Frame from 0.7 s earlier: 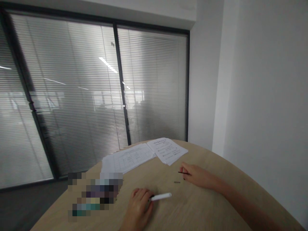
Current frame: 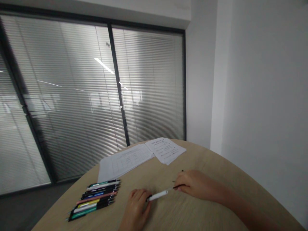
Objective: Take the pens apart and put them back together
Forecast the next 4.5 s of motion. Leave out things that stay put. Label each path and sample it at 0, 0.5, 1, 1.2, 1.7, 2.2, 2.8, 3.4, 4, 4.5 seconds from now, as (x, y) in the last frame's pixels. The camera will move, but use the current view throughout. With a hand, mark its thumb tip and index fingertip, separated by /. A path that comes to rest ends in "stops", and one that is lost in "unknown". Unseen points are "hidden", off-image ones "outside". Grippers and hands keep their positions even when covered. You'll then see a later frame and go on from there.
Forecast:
white pen barrel: (157, 196) (161, 196) (164, 198) (162, 196) (152, 186) (131, 176) (154, 191) (157, 193) stops
thin pen ink refill: (178, 186) (177, 189) (169, 181) (167, 178) (161, 171) (126, 162) (163, 178) (168, 181) (167, 181) hidden
small pen spring: (175, 182) (175, 182) (175, 182) (175, 182) (175, 182) (175, 182) (174, 176) (174, 170) (169, 178) (168, 181)
left hand: (148, 200)/(153, 197) (148, 202)/(153, 201) (151, 202)/(155, 202) (151, 201)/(154, 202) (150, 195)/(149, 196) (140, 185)/(138, 184) (151, 199)/(153, 197) (152, 202)/(155, 199) stops
right hand: (178, 189)/(175, 193) (182, 188)/(179, 192) (181, 192)/(174, 195) (178, 197)/(165, 188) (179, 166)/(179, 167) (184, 174)/(178, 169) (176, 181)/(175, 184) (175, 169)/(175, 169) (172, 178)/(171, 178) (168, 185)/(166, 182)

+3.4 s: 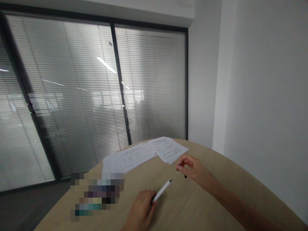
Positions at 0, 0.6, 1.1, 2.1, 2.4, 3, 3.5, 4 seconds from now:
black pen grip sleeve: (185, 175) (185, 175) (183, 171) (180, 166) (177, 169) (176, 173) (173, 183) (162, 179)
small pen spring: (178, 169) (173, 177) (171, 180) (172, 174) (172, 174) hidden hidden hidden
right hand: (179, 168)/(179, 168) (175, 177)/(175, 177) (172, 184)/(169, 181) (180, 168)/(177, 167) (178, 171)/(175, 169) (177, 177)/(173, 175) (176, 187)/(170, 186) (170, 195)/(162, 172)

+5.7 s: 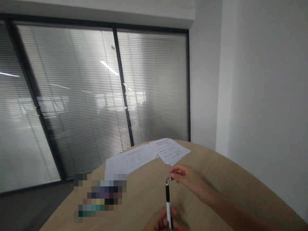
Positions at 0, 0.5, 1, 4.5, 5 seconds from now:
white pen barrel: (168, 210) (171, 213) (171, 212) hidden (173, 216)
black pen grip sleeve: (167, 193) (171, 196) (171, 195) hidden (173, 199)
silver pen tip cone: (171, 176) (171, 177) (171, 181) (169, 183) (172, 183)
right hand: (170, 175)/(170, 174) (169, 177)/(169, 177) (170, 182)/(170, 179) (166, 186)/(169, 187) (168, 187)/(173, 187)

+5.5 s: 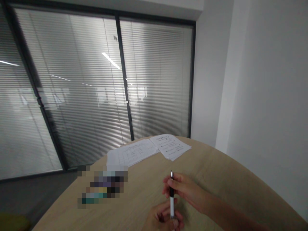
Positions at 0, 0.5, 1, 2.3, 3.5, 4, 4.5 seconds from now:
white pen barrel: (172, 205) (172, 204) (171, 206) (161, 194) (165, 200) (165, 199) (169, 199)
black pen grip sleeve: (172, 189) (172, 188) (170, 190) (167, 181) (175, 190) (174, 188) (178, 186)
silver pen tip cone: (172, 175) (171, 174) (170, 177) (171, 172) (181, 183) (180, 181) (182, 178)
left hand: (178, 223)/(178, 202) (178, 223)/(178, 203) (178, 222)/(176, 201) (166, 198)/(167, 191) (170, 203)/(172, 196) (171, 203)/(172, 197) (169, 200)/(174, 198)
right hand: (168, 182)/(165, 184) (173, 170)/(166, 173) (169, 176)/(167, 181) (172, 171)/(170, 166) (180, 184)/(180, 186) (183, 184)/(179, 184) (184, 179)/(181, 181)

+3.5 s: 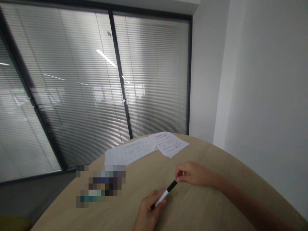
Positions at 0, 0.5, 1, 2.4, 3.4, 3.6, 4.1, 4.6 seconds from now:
white pen barrel: (163, 196) (162, 196) (166, 195) (154, 174) (154, 174) (154, 173) (157, 178) (173, 185)
black pen grip sleeve: (172, 186) (172, 185) (174, 182) (167, 172) (165, 170) (165, 170) (170, 180) (180, 202)
silver pen tip cone: (178, 179) (177, 178) (179, 174) (173, 171) (172, 168) (172, 168) (176, 183) (184, 213)
left hand: (167, 199)/(170, 192) (168, 199)/(170, 193) (165, 197)/(171, 194) (147, 173)/(145, 180) (147, 176)/(146, 176) (146, 175)/(145, 176) (150, 179)/(148, 168) (150, 179)/(149, 164)
right hand: (177, 180)/(177, 182) (179, 180)/(176, 181) (180, 175)/(178, 177) (173, 171)/(172, 173) (170, 172)/(171, 167) (171, 171)/(171, 168) (169, 188)/(165, 181) (170, 178)/(167, 178)

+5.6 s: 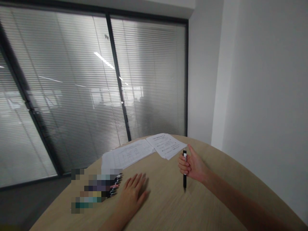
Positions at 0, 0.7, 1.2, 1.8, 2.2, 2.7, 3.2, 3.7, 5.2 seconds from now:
white pen barrel: (185, 165) (186, 166) (181, 166) (181, 165) (183, 167) (180, 168) (181, 165) (194, 152) hidden
silver pen tip cone: (185, 190) (186, 191) (182, 190) (182, 189) (182, 190) (183, 192) (193, 185) hidden hidden
left hand: (146, 191)/(147, 178) (145, 193)/(147, 180) (144, 192)/(149, 181) (144, 192)/(148, 183) stops
right hand: (187, 145)/(186, 160) (183, 150)/(187, 162) (185, 147)/(177, 157) (181, 148)/(176, 156) (181, 151)/(178, 158) (179, 152)/(174, 157) (177, 162)/(176, 158) (194, 153)/(188, 152) unknown

